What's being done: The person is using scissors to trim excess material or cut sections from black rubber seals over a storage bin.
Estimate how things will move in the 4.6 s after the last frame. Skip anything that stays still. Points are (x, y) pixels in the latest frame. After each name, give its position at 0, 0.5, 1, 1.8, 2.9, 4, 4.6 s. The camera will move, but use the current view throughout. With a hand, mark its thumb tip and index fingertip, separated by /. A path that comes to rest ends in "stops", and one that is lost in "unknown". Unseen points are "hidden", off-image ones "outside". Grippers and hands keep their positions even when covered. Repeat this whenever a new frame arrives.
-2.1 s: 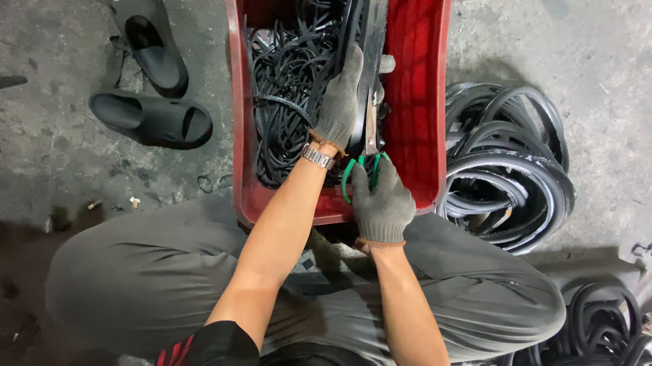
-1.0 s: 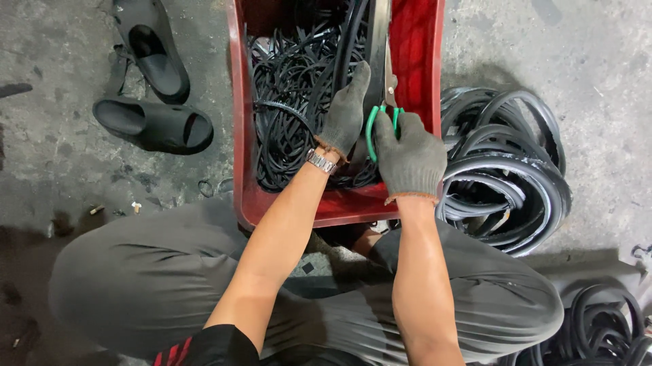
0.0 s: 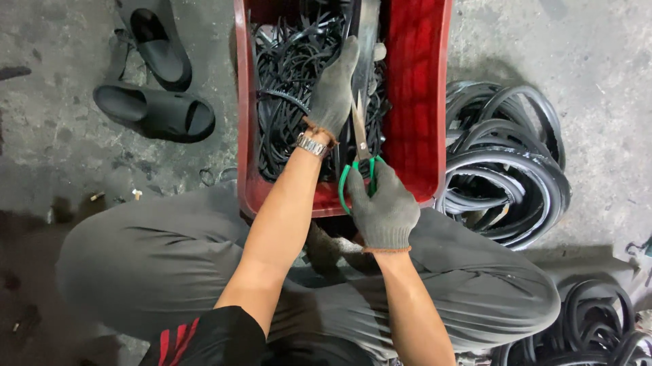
green-handled scissors: (363, 148) (368, 146) (367, 129) (379, 101) (379, 149) (367, 143) (370, 134)
black rubber seal ring: (359, 71) (358, 68) (358, 72) (360, 82) (381, 56) (366, 63) (365, 72)
left hand: (350, 41)/(379, 52) (352, 40)/(384, 51) (354, 40)/(384, 47) (362, 57)/(384, 65) (379, 15)/(415, 22) (361, 40)/(389, 54) (360, 42)/(388, 52)
right hand: (351, 170)/(367, 171) (358, 168)/(373, 169) (356, 151)/(373, 155) (371, 121)/(387, 134) (366, 176)/(387, 163) (355, 165)/(375, 167) (355, 155)/(373, 160)

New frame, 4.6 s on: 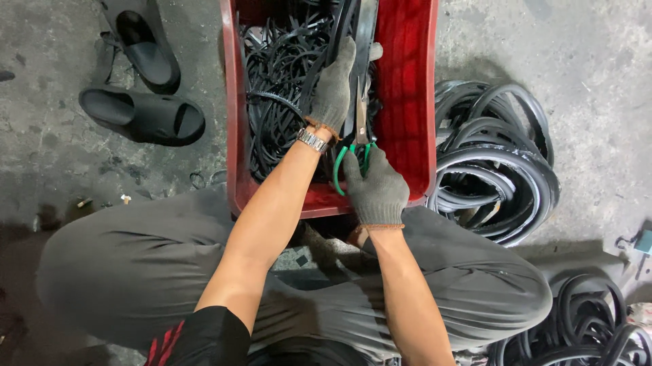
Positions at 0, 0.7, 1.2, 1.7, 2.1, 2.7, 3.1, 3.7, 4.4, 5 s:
green-handled scissors: (362, 133) (372, 112) (367, 146) (367, 126) (367, 112) (374, 93) (387, 104) (374, 164) (366, 138) (370, 122)
black rubber seal ring: (356, 71) (355, 75) (355, 81) (353, 79) (350, 83) (352, 86) (356, 94) (366, 60) (361, 60) (358, 71)
left hand: (350, 41)/(378, 51) (351, 52)/(368, 64) (347, 48)/(351, 43) (349, 52)/(356, 51) (348, 52)/(366, 65) (351, 54)/(354, 49) (340, 37)/(350, 28) (370, 7)/(410, 16) (356, 54)/(377, 58) (354, 55)/(374, 60)
right hand: (348, 154)/(365, 159) (362, 134)/(379, 145) (358, 168)/(373, 172) (353, 149)/(374, 159) (355, 133)/(375, 147) (364, 113)/(385, 126) (384, 123)/(401, 142) (365, 192)/(380, 183) (350, 161)/(370, 161) (356, 142)/(375, 154)

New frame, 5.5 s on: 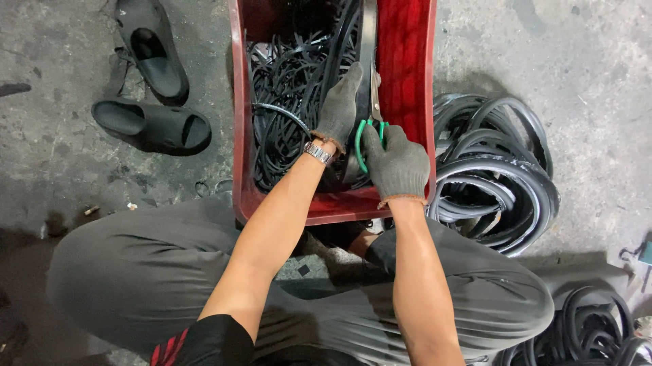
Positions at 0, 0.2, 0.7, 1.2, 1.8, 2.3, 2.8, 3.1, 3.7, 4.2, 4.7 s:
green-handled scissors: (375, 110) (374, 126) (354, 160) (357, 131) (363, 124) (360, 140) (358, 118) (360, 115) (370, 117) (389, 133) (375, 140)
black rubber seal ring: (354, 81) (354, 86) (346, 86) (346, 90) (346, 98) (346, 93) (342, 98) (342, 100) (348, 102) (378, 78) (368, 66)
left hand: (356, 66)/(377, 75) (347, 55)/(363, 62) (340, 44)/(371, 58) (343, 50)/(371, 61) (346, 55)/(371, 65) (344, 45)/(365, 56) (341, 48)/(361, 53) (343, 50)/(363, 68) (347, 50)/(368, 65) outside/(417, 3) (371, 56)/(395, 63)
right hand: (367, 128)/(383, 138) (369, 142)/(383, 150) (343, 182)/(361, 183) (345, 151)/(366, 160) (354, 142)/(372, 153) (348, 160)/(368, 168) (347, 137)/(367, 151) (350, 135)/(367, 150) (363, 137)/(380, 148) (382, 157)/(390, 151) (363, 159)/(377, 169)

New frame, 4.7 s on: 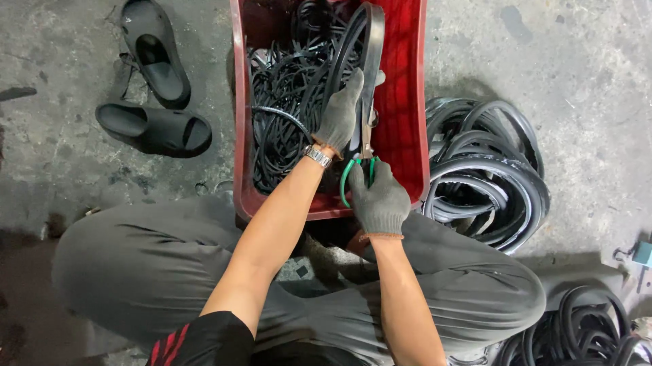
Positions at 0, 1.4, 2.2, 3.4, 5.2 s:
green-handled scissors: (366, 148) (401, 139) (459, 157) outside (483, 306)
black rubber seal ring: (357, 81) (391, 167) (411, 106) (487, 167) outside
left hand: (358, 72)/(382, 79) (409, 87)/(384, 103) (429, 0)/outside (508, 50)/outside (332, 150)/(331, 137)
right hand: (355, 166)/(369, 176) (399, 154)/(386, 161) (454, 170)/(429, 170) (608, 124)/outside (472, 307)/(477, 314)

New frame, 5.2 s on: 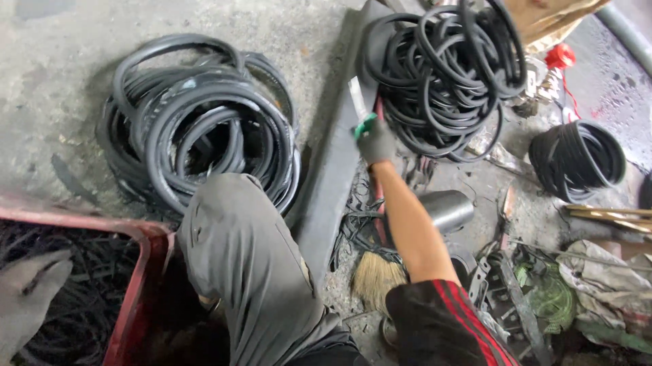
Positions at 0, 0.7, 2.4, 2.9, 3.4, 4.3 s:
green-handled scissors: (363, 115) (235, 146) hidden hidden hidden outside
black rubber seal ring: (492, 46) (448, 59) hidden hidden hidden hidden
black rubber seal ring with ragged edge: (217, 147) (217, 147) outside outside outside (45, 249)
left hand: (47, 258)/(43, 246) (135, 251)/(134, 241) unknown
right hand: (359, 127)/(369, 125) (229, 164)/(244, 147) unknown

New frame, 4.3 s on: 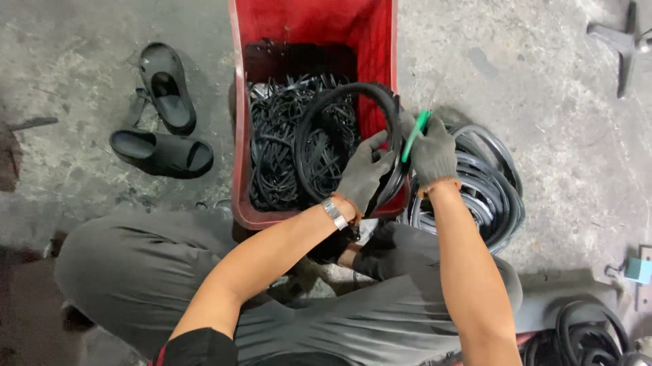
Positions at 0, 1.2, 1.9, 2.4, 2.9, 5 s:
green-handled scissors: (424, 116) (478, 144) (486, 141) (481, 143) (481, 150) (600, 187)
black rubber seal ring with ragged edge: (349, 147) (369, 150) (384, 143) (377, 144) (378, 149) (481, 149)
left hand: (395, 152)/(388, 136) (335, 79)/(345, 90) (403, 165)/(407, 157) (382, 89)/(392, 104) (401, 146)/(384, 156) (380, 211)/(385, 183)
right hand: (406, 122)/(418, 128) (442, 183)/(452, 162) (438, 170)/(454, 147) (439, 177)/(449, 158) (436, 175)/(448, 168) (594, 183)/(576, 175)

